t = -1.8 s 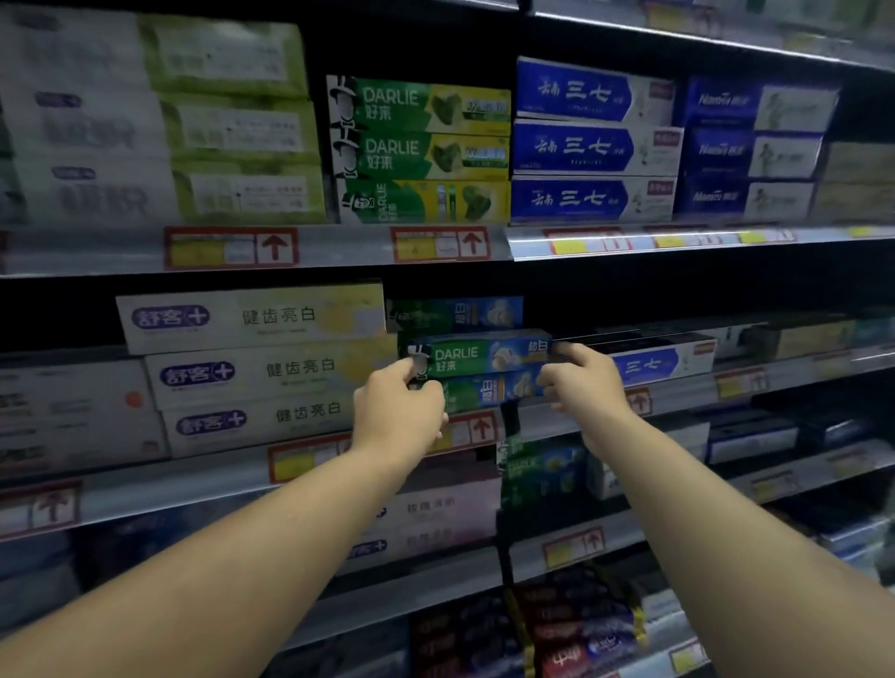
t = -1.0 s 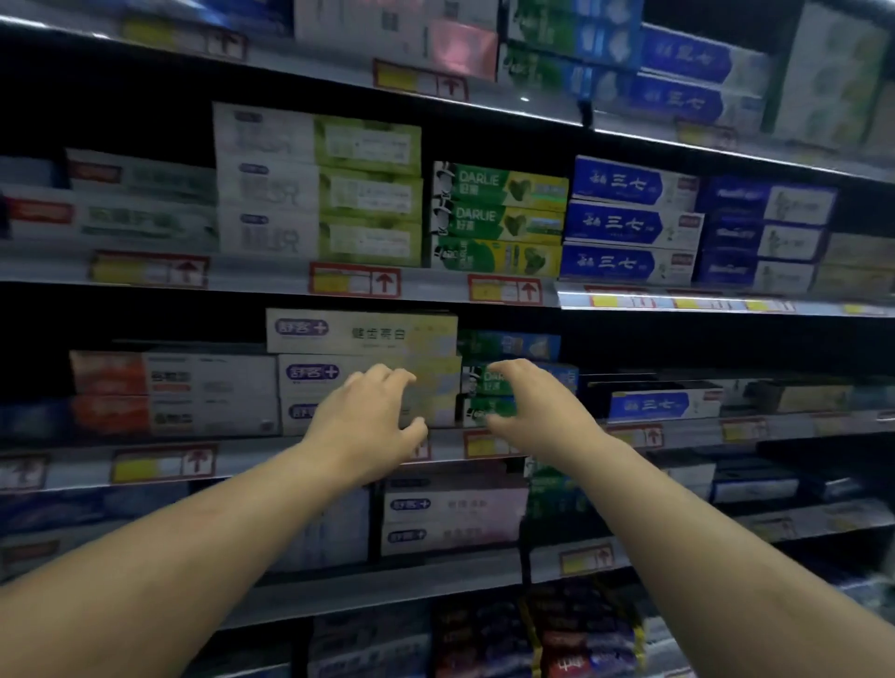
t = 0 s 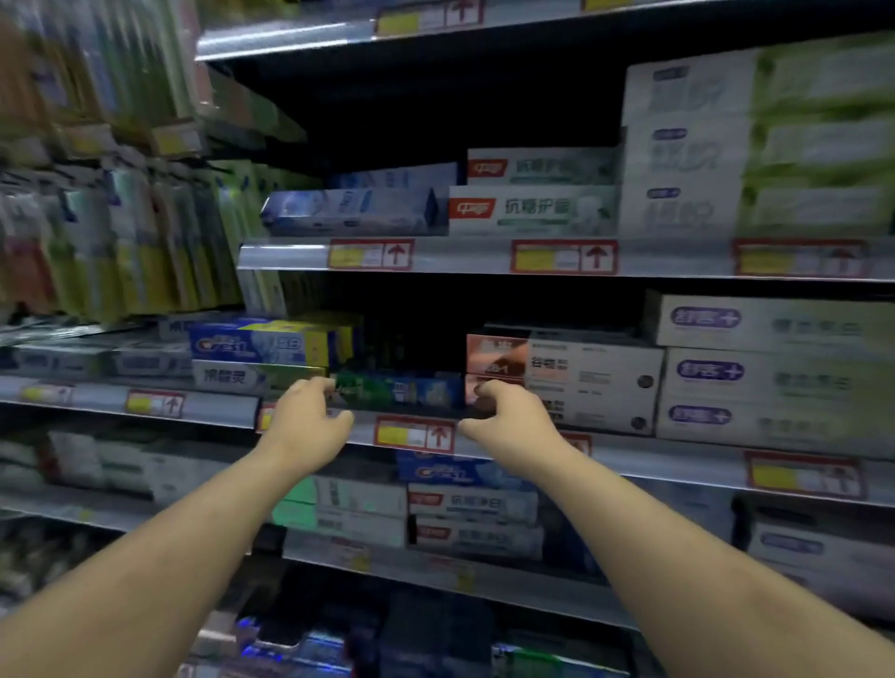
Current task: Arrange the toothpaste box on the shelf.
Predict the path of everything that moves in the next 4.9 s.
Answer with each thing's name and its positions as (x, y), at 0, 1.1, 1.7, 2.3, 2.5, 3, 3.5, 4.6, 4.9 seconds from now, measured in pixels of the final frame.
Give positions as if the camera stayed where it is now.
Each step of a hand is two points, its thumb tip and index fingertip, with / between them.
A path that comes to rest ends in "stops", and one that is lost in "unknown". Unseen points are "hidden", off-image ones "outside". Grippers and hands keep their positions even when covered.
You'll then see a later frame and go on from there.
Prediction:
green-blue Darlie coconut toothpaste box: (401, 391) (393, 389) (391, 390) (366, 366) (377, 380) (588, 384) outside outside outside
left hand: (346, 413)/(332, 381) (336, 395)/(320, 387) (346, 393)/(341, 382) (311, 379)/(318, 350) (316, 387)/(329, 362) (510, 397)/(491, 358) outside outside outside
right hand: (470, 414)/(476, 380) (453, 404)/(451, 371) (442, 412)/(439, 384) (444, 389)/(457, 371) (445, 371)/(453, 351) (689, 377)/(676, 365) outside outside outside

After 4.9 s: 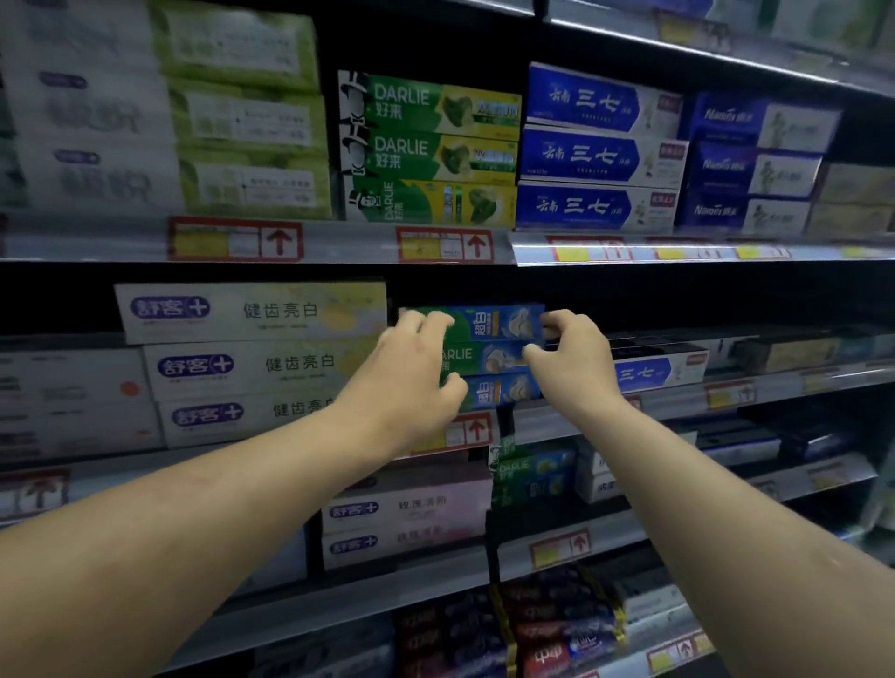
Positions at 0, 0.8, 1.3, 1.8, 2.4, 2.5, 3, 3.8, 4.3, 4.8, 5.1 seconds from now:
left hand: (461, 366)/(450, 313) (380, 566)/(362, 504) (348, 624)/(337, 564) (323, 625)/(315, 578) (330, 581)/(319, 542) (325, 592)/(314, 550) (221, 593)/(205, 552) (118, 604)/(95, 555) outside outside outside
right hand: (530, 341)/(543, 311) (405, 553)/(426, 494) (402, 596)/(435, 549) (389, 573)/(411, 537) (462, 526)/(489, 498) (451, 534)/(477, 505) (308, 562)/(339, 508) (263, 586)/(291, 528) outside outside outside

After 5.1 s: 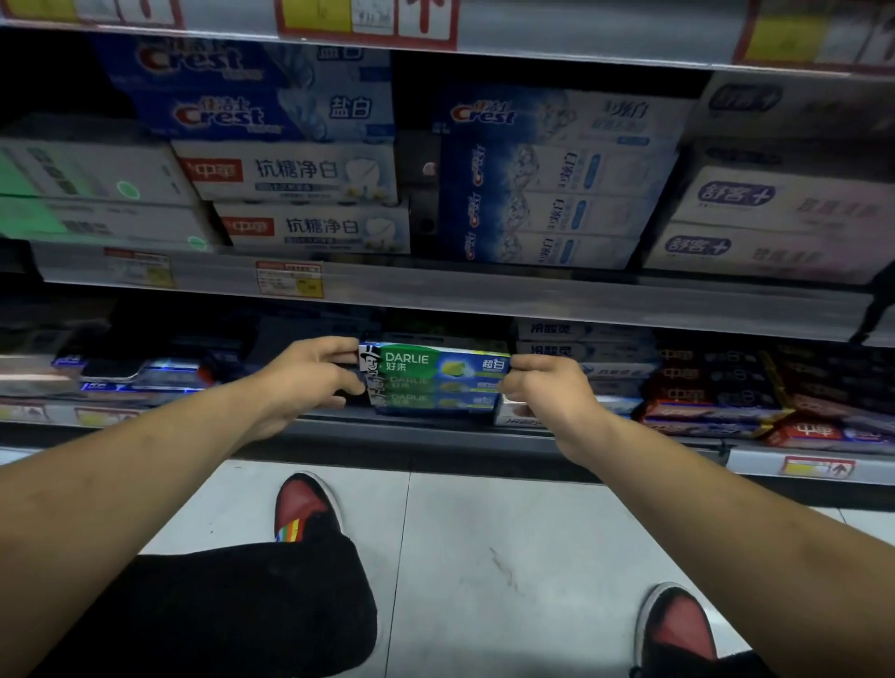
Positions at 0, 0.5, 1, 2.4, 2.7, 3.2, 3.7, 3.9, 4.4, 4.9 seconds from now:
green-blue Darlie lime toothpaste box: (435, 363) (538, 355) (601, 365) outside outside outside stops
green-blue Darlie lime toothpaste box: (435, 387) (435, 387) (435, 387) (435, 387) (435, 387) (435, 387) (435, 387) (435, 387) (429, 382) (443, 369)
left hand: (359, 389)/(363, 344) (443, 355)/(460, 338) (502, 387)/(530, 372) outside outside (876, 345)/(854, 291) (535, 422)/(521, 388) (419, 404)/(398, 381) (372, 393)/(361, 356) (372, 375)/(373, 358)
right hand: (501, 388)/(506, 363) (627, 382)/(613, 371) (697, 357)/(680, 362) outside outside outside (620, 422)/(601, 350) (532, 414)/(529, 362) (498, 383)/(504, 382) (529, 378)/(532, 384)

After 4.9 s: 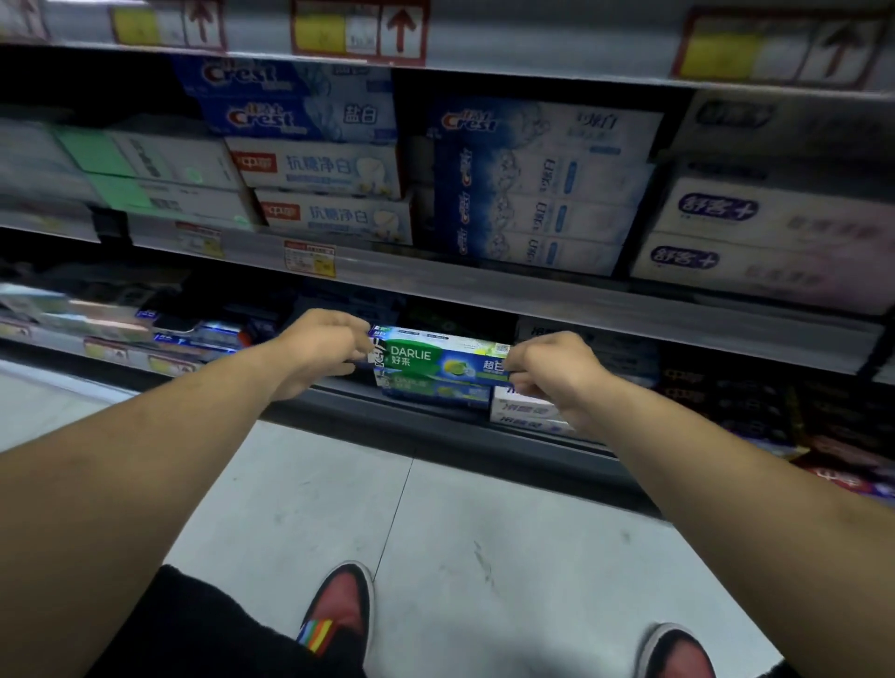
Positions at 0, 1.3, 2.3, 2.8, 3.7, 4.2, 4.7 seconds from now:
green-blue Darlie lime toothpaste box: (441, 358) outside outside stops
left hand: (367, 348)/(371, 335) outside outside outside/(882, 270) (448, 380)/(448, 351) (383, 397)/(371, 356) (386, 385)/(375, 353)
right hand: (503, 368)/(507, 375) outside outside outside (507, 398)/(511, 355) (489, 397)/(498, 371) (477, 383)/(484, 379)

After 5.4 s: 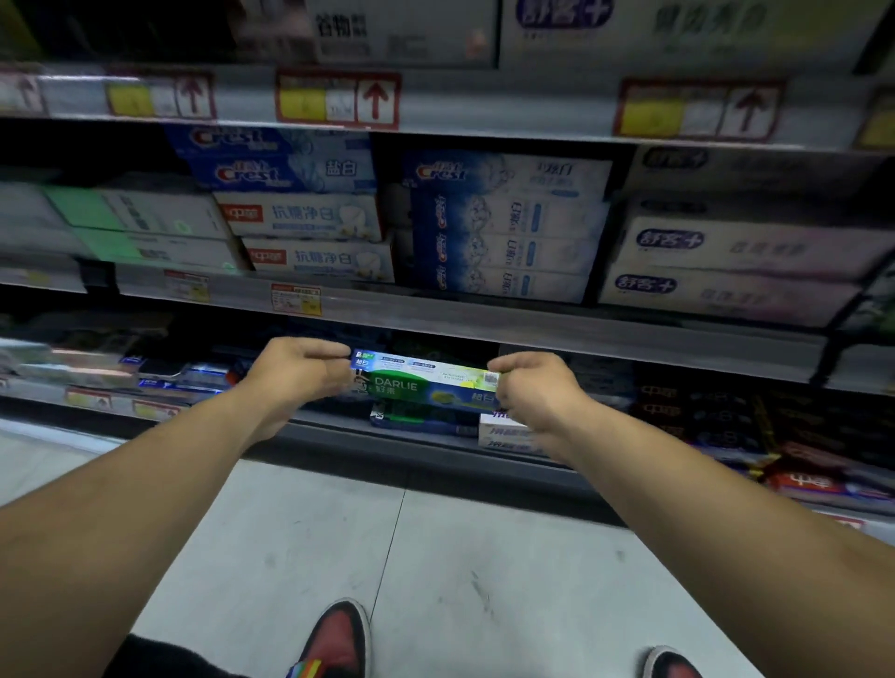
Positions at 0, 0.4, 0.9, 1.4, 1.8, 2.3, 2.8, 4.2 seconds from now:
green-blue Darlie lime toothpaste box: (425, 382) (547, 330) (794, 301) outside outside outside stops
left hand: (350, 375)/(348, 357) (447, 343)/(449, 310) (696, 312)/(701, 260) outside outside outside outside (377, 446)/(371, 414)
right hand: (507, 390)/(484, 374) (668, 336)/(647, 314) outside outside outside outside outside (455, 446)/(460, 397)

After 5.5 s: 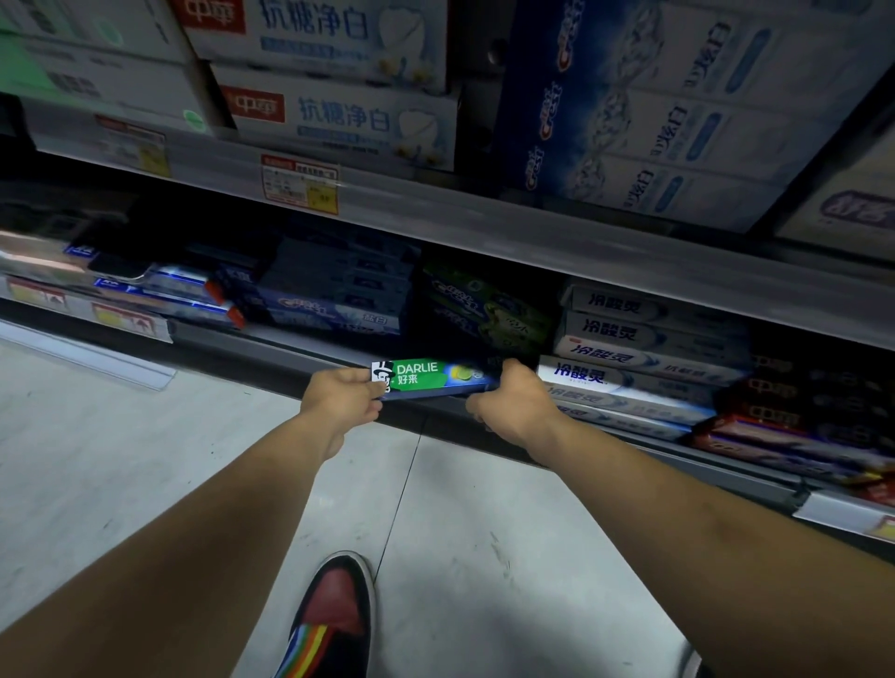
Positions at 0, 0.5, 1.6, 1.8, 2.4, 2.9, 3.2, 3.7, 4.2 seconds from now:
green-blue Darlie lime toothpaste box: (434, 376) (426, 373) outside hidden outside outside outside outside hidden
left hand: (383, 387)/(373, 378) (351, 389)/(345, 370) outside outside outside outside outside outside unknown
right hand: (468, 403)/(488, 389) (486, 404)/(482, 383) outside outside outside outside outside outside unknown

